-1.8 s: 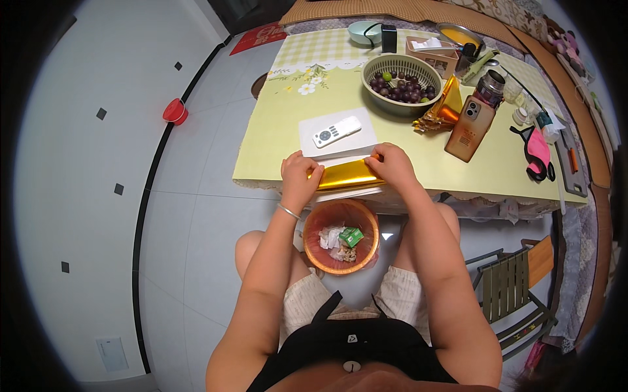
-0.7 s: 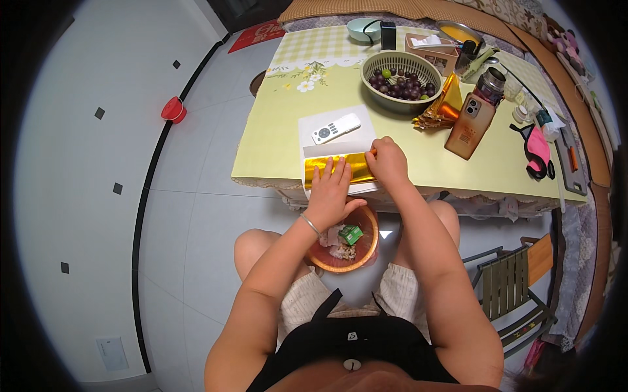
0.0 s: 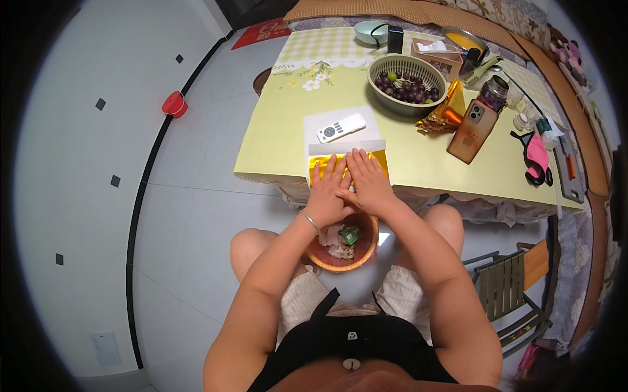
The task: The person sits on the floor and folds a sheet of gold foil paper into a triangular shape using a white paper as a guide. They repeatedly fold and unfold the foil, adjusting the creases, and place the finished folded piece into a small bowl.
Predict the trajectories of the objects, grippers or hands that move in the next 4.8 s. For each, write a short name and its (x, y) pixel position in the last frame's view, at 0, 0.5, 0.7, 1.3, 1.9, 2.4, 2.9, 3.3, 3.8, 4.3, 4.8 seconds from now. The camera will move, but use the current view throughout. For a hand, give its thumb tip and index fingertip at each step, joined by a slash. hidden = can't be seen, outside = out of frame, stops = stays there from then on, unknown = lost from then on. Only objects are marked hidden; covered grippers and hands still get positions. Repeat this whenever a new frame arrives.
gold foil paper sheet: (347, 168) (344, 168) (343, 168) (344, 166) (348, 168) (339, 162) (336, 154) (339, 153) (338, 152) (339, 165) (338, 164)
left hand: (357, 205)/(353, 166) (340, 196)/(326, 160) (363, 208)/(357, 168) (342, 195)/(331, 164) (337, 184)/(339, 161) (308, 171)/(309, 153) (350, 175)/(346, 172) (347, 167)/(340, 174) (348, 165)/(340, 172) (319, 183)/(321, 169) (324, 180)/(325, 175)
right hand: (338, 193)/(348, 155) (357, 189)/(365, 156) (360, 184)/(365, 156) (360, 182)/(365, 156) (360, 186)/(364, 157) (369, 175)/(365, 156) (371, 167)/(371, 159) (367, 158)/(373, 152) (352, 189)/(355, 157) (357, 196)/(349, 175) (344, 185)/(348, 175)

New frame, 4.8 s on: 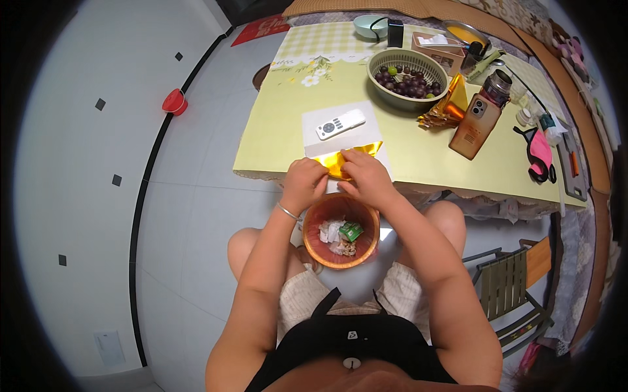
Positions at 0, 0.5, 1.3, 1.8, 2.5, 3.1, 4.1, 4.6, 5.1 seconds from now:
gold foil paper sheet: (339, 161) (340, 160) (343, 158) (339, 159) (349, 163) (354, 166) (351, 165) (353, 152) (328, 186)
left hand: (324, 177)/(325, 172) (320, 163)/(316, 161) (323, 161)/(317, 162) (323, 162)/(321, 156) (333, 158)/(324, 141) (340, 170)/(343, 154) (343, 197)/(349, 167) (331, 165)/(333, 158) (322, 226)/(310, 206)
right hand: (344, 182)/(348, 171) (349, 174)/(355, 175) (341, 172)/(341, 155) (343, 173)/(343, 155) (366, 148)/(354, 125) (362, 160)/(352, 147) (363, 183)/(358, 143) (372, 148)/(371, 136) (329, 177)/(328, 177)

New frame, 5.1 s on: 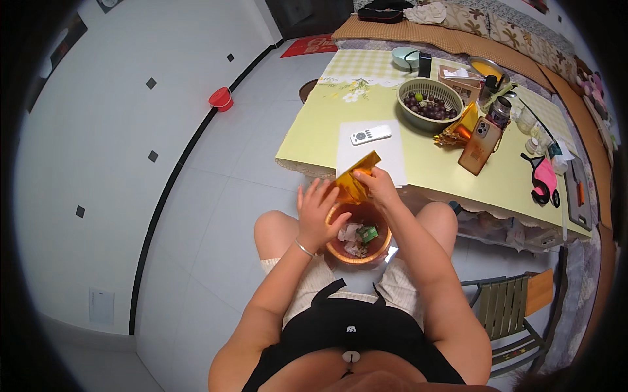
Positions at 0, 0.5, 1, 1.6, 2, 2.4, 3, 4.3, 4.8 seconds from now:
gold foil paper sheet: (353, 180) (349, 211) (325, 218) (319, 212) (345, 214) (344, 226) (344, 230) (355, 233) (358, 235)
left hand: (343, 209)/(336, 189) (329, 216)/(330, 212) (304, 231)/(304, 229) (305, 222)/(305, 220) (331, 225)/(330, 222) (330, 231)/(329, 228) (332, 234)/(332, 231) (349, 232)/(347, 230) (351, 232)/(350, 229)
right hand: (355, 172)/(354, 173) (353, 201)/(350, 199) (341, 210)/(338, 206) (344, 197)/(338, 189) (353, 199)/(350, 193) (354, 215)/(351, 209) (351, 222)/(350, 217) (357, 221)/(356, 219) (359, 219)/(357, 217)

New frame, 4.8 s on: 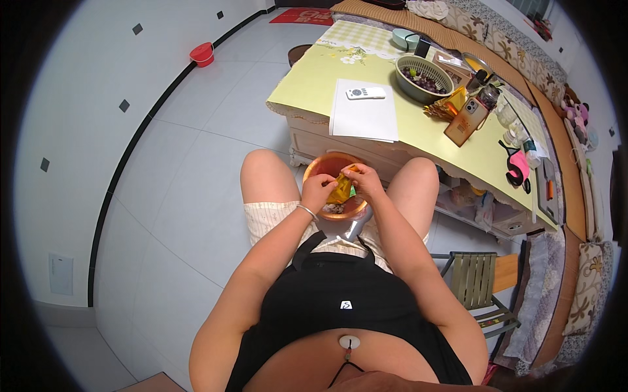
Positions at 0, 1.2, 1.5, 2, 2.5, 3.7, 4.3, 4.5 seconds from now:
gold foil paper sheet: (341, 187) (331, 183) (330, 182) (329, 189) (330, 192) (328, 169) (323, 167) (323, 165)
left hand: (336, 184)/(334, 181) (329, 177)/(331, 176) (328, 176)/(330, 174) (324, 173)/(324, 171) (324, 174)/(325, 171) (327, 179)/(329, 176) (322, 174)/(324, 171) (322, 174)/(324, 170)
right hand: (344, 171)/(342, 170) (339, 176)/(339, 176) (339, 173)/(338, 176) (335, 180)/(335, 181) (333, 181)/(334, 182) (339, 173)/(341, 177) (337, 175)/(336, 178) (332, 184)/(332, 183)

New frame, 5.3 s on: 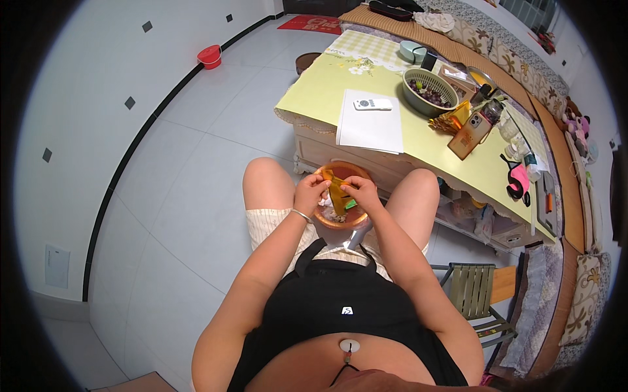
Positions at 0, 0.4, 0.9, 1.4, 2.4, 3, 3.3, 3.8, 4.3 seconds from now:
gold foil paper sheet: (338, 193) (337, 178) (338, 174) (338, 200) (344, 208) (345, 207) (344, 206) (341, 202) (344, 207)

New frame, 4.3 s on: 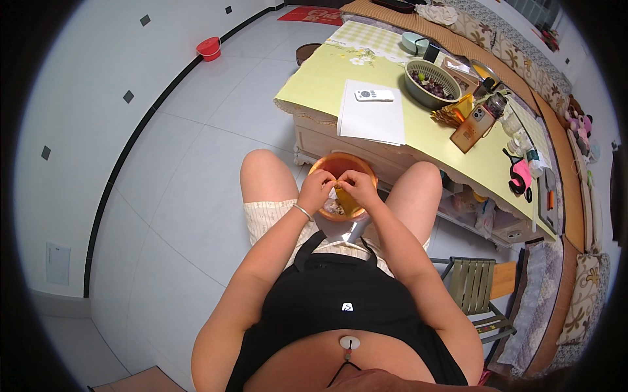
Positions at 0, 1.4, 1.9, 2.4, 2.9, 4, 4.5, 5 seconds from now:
gold foil paper sheet: (344, 199) (334, 172) (328, 175) (328, 175) (327, 174) (324, 177) (325, 185) (327, 191)
left hand: (334, 182)/(332, 180) (309, 163)/(311, 164) (304, 161)/(303, 161) (305, 162)/(306, 160) (304, 162)/(303, 160) (302, 162)/(301, 160) (309, 165)/(309, 164) (317, 169)/(314, 166)
right hand: (339, 183)/(340, 182) (361, 171)/(363, 170) (354, 179)/(356, 178) (354, 179)/(355, 178) (354, 178)/(357, 177) (348, 177)/(349, 180) (342, 188)/(344, 192) (340, 194)/(342, 196)

